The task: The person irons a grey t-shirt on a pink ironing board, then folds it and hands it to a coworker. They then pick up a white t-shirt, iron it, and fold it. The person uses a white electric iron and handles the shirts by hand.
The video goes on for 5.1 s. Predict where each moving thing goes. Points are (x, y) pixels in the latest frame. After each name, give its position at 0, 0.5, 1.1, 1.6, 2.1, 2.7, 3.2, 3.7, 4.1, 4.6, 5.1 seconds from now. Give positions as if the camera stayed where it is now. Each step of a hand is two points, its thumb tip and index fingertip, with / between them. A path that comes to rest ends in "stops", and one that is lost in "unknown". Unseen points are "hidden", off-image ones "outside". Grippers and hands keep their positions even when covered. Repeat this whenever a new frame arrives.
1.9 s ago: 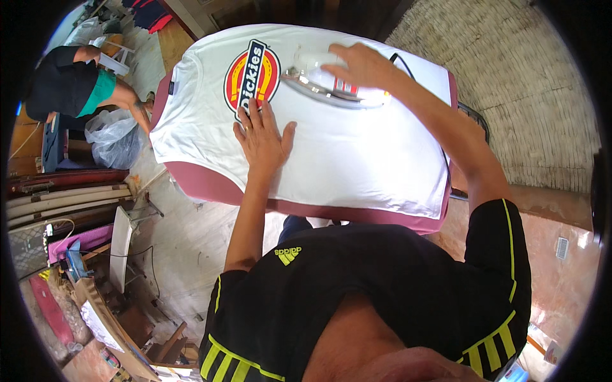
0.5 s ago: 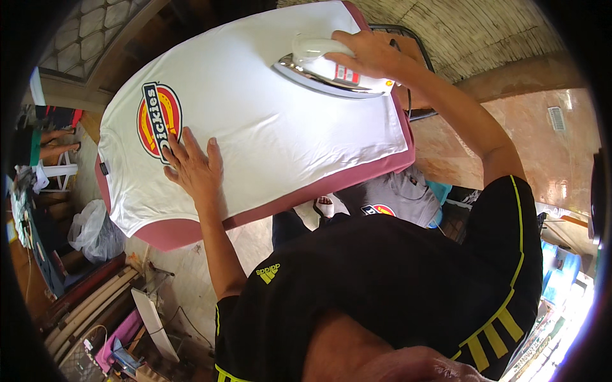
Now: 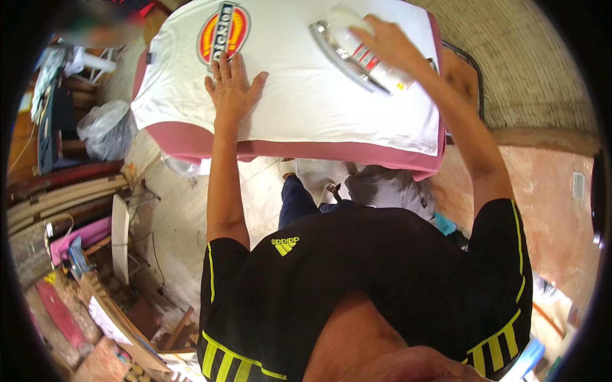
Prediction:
white electric iron: (359, 55) (311, 76) (270, 109) (323, 103) (293, 126) (239, 128) (262, 114) (315, 65) (337, 131) (373, 99) (431, 120)
left hand: (263, 74)/(236, 53) (201, 102)/(175, 100) (203, 110)/(185, 113) (237, 125)/(232, 130) (231, 133)/(219, 129) (230, 138)/(220, 134) (220, 122)/(218, 117) (269, 100)/(255, 76) (265, 94)/(250, 71) (275, 94)/(247, 71) (281, 92)/(250, 69)
right hand: (357, 30)/(367, 26) (298, 55)/(313, 48) (269, 102)/(283, 86) (327, 92)/(340, 82) (294, 117)/(307, 109) (235, 119)/(251, 112) (268, 112)/(280, 99) (316, 44)/(329, 41) (347, 128)/(351, 115) (380, 93)/(387, 82) (443, 119)/(444, 112)

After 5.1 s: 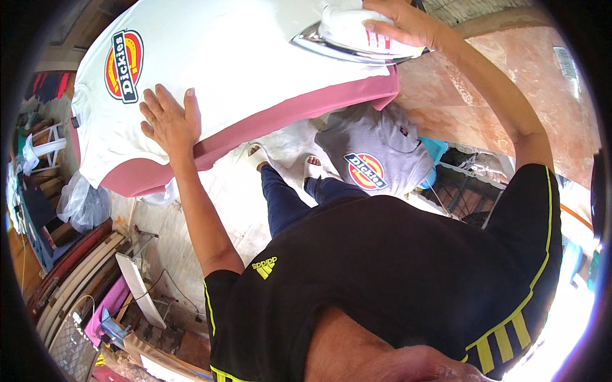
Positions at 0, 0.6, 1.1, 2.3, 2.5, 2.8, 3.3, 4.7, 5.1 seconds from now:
white electric iron: (356, 36) (370, 48) (270, 84) (360, 33) outside outside (410, 10) stops
left hand: (193, 89)/(156, 85) (192, 90)/(155, 86) (195, 90)/(159, 86) (247, 58)/(220, 27) (241, 60)/(214, 30) (278, 46)/(262, 14) outside (299, 41)/(294, 19) (304, 40)/(296, 18)
right hand: (368, 28)/(368, 22) (385, 42)/(379, 29) (277, 84)/(275, 65) (373, 20)/(370, 2) outside outside outside (355, 77)/(336, 60) (359, 80)/(346, 68)

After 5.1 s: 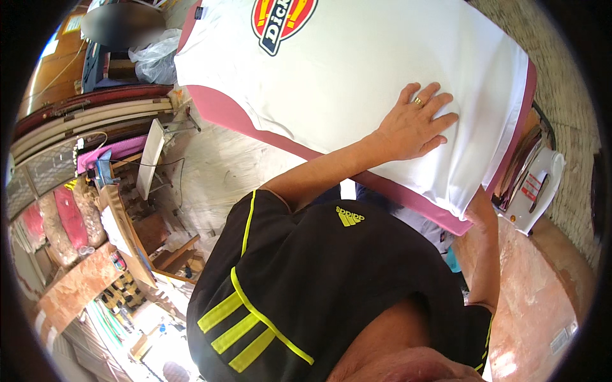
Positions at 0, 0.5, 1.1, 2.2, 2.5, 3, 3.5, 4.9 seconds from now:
white electric iron: (531, 189) (531, 189) (531, 189) (530, 184) (529, 187) (501, 136) (503, 120) (317, 120)
white Dickies t-shirt: (349, 81) (349, 81) (388, 81) (367, 69) stops
left hand: (443, 141)/(456, 121) (440, 139)/(453, 118) (509, 70)/(523, 80) (458, 206)/(488, 181) (424, 228)/(453, 213) (407, 221)/(437, 202) (412, 209)/(438, 204) (273, 119)/(265, 116)
right hand: (448, 194)/(449, 177) (468, 208)/(469, 190) (461, 219)/(476, 211) (543, 199)/(551, 196) (545, 184)/(540, 185) (524, 128)/(531, 130) (524, 107)/(523, 113) (293, 118)/(318, 109)

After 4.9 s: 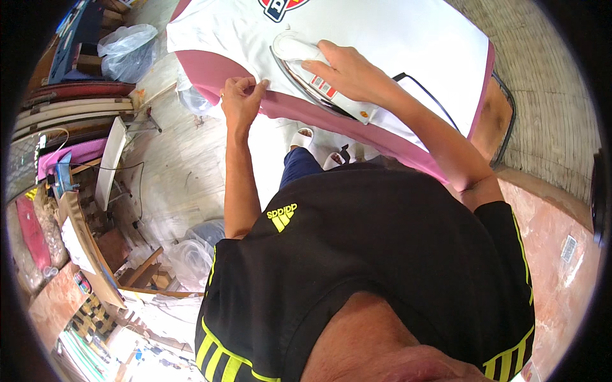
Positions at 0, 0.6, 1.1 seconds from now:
white electric iron: (318, 78) (286, 85) (294, 90)
left hand: (265, 85)/(255, 84) (261, 88)/(256, 87) (186, 30)/(176, 33)
right hand: (305, 66)/(323, 65) (274, 72)/(293, 72) (290, 79)/(304, 83)

